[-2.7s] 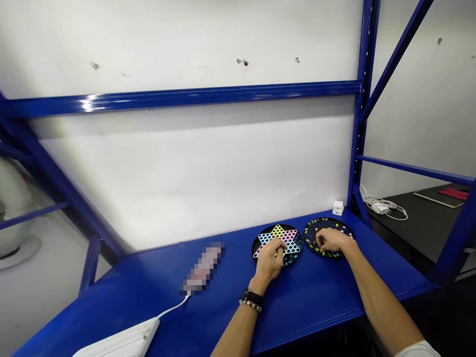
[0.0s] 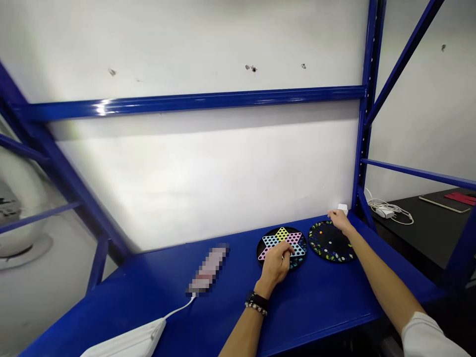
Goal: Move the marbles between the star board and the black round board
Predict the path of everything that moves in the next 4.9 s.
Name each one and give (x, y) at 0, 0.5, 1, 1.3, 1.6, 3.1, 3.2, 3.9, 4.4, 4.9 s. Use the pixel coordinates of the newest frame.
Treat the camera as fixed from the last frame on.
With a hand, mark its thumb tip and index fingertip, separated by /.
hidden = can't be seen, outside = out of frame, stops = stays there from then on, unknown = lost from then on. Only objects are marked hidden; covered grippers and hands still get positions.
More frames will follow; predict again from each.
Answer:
star-shaped checkers board: (282, 247) (282, 247) (282, 247) (282, 247) (282, 247) (288, 266) stops
left hand: (287, 251)/(295, 256) (288, 252)/(296, 256) (289, 251)/(296, 256) (288, 251)/(295, 256) (288, 251)/(295, 256) (306, 263)/(305, 252) (305, 259)/(305, 249) (304, 246)/(303, 245) (286, 241)/(289, 244) (284, 239)/(286, 239)
right hand: (329, 211)/(329, 219) (325, 227)/(323, 221) unknown

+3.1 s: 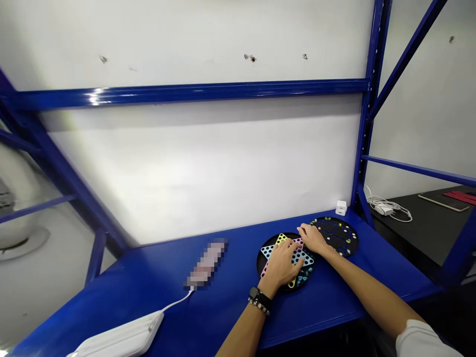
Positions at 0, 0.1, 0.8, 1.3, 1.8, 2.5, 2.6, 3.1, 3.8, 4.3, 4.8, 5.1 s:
left hand: (303, 258)/(303, 248) (303, 255)/(303, 245) (302, 241)/(301, 241) (284, 237)/(287, 240) (282, 235)/(284, 234) (284, 235)/(286, 236) (284, 235)/(286, 236) (284, 235)/(286, 237) (285, 236)/(286, 237) (286, 229)/(288, 230) (283, 236)/(288, 233) (286, 243)/(289, 236)
right hand: (299, 228)/(301, 236) (301, 224)/(303, 234) (299, 225)/(302, 234) (285, 229)/(287, 233) (286, 233)/(287, 234) (286, 234)/(285, 235) (287, 235)/(285, 235) (287, 235)/(285, 237) (296, 236)/(293, 238) (307, 219)/(301, 221) (306, 220)/(300, 222) (326, 210)/(319, 210)

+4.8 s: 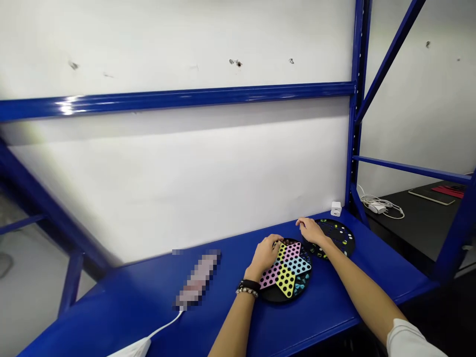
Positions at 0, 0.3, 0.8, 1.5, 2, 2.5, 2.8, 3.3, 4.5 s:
right hand: (302, 223)/(296, 226) (322, 212)/(315, 212) (331, 223)/(326, 219) (320, 222)/(318, 222) (334, 209)/(332, 210) (326, 217)/(325, 221) (333, 244)/(334, 248) (326, 254)/(330, 257) unknown

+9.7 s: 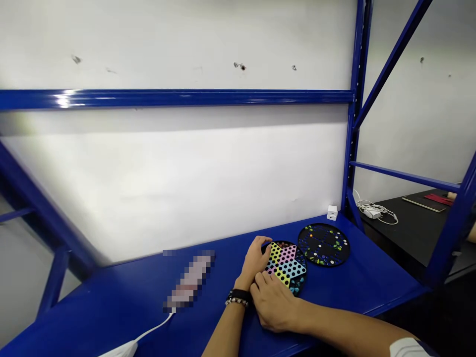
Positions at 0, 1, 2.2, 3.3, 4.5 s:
right hand: (257, 308)/(255, 294) (339, 248)/(335, 248) (311, 258)/(309, 251) (330, 229)/(330, 227) (310, 232)/(310, 227)

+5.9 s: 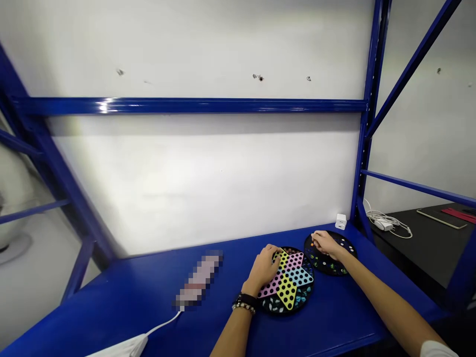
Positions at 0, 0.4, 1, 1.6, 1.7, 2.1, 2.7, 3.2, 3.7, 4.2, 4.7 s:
handful of green marbles: (316, 243) hidden hidden hidden hidden hidden hidden (256, 279) stops
left hand: (280, 255)/(283, 253) (279, 256)/(283, 253) (278, 253)/(282, 250) (250, 238)/(252, 236) (250, 238)/(252, 236) (245, 237)/(244, 233) (244, 236)/(242, 232) (248, 237)/(247, 233) (250, 237)/(250, 233) (254, 238)/(253, 234) (256, 240)/(256, 235)
right hand: (312, 235)/(314, 241) (310, 253)/(311, 254) (307, 248)/(307, 248) (264, 272)/(268, 272) (258, 281)/(264, 276) (258, 284)/(256, 274) (241, 286)/(244, 273) (298, 252)/(298, 247) (326, 267)/(330, 276) (337, 221)/(335, 232) (316, 233)/(319, 235)

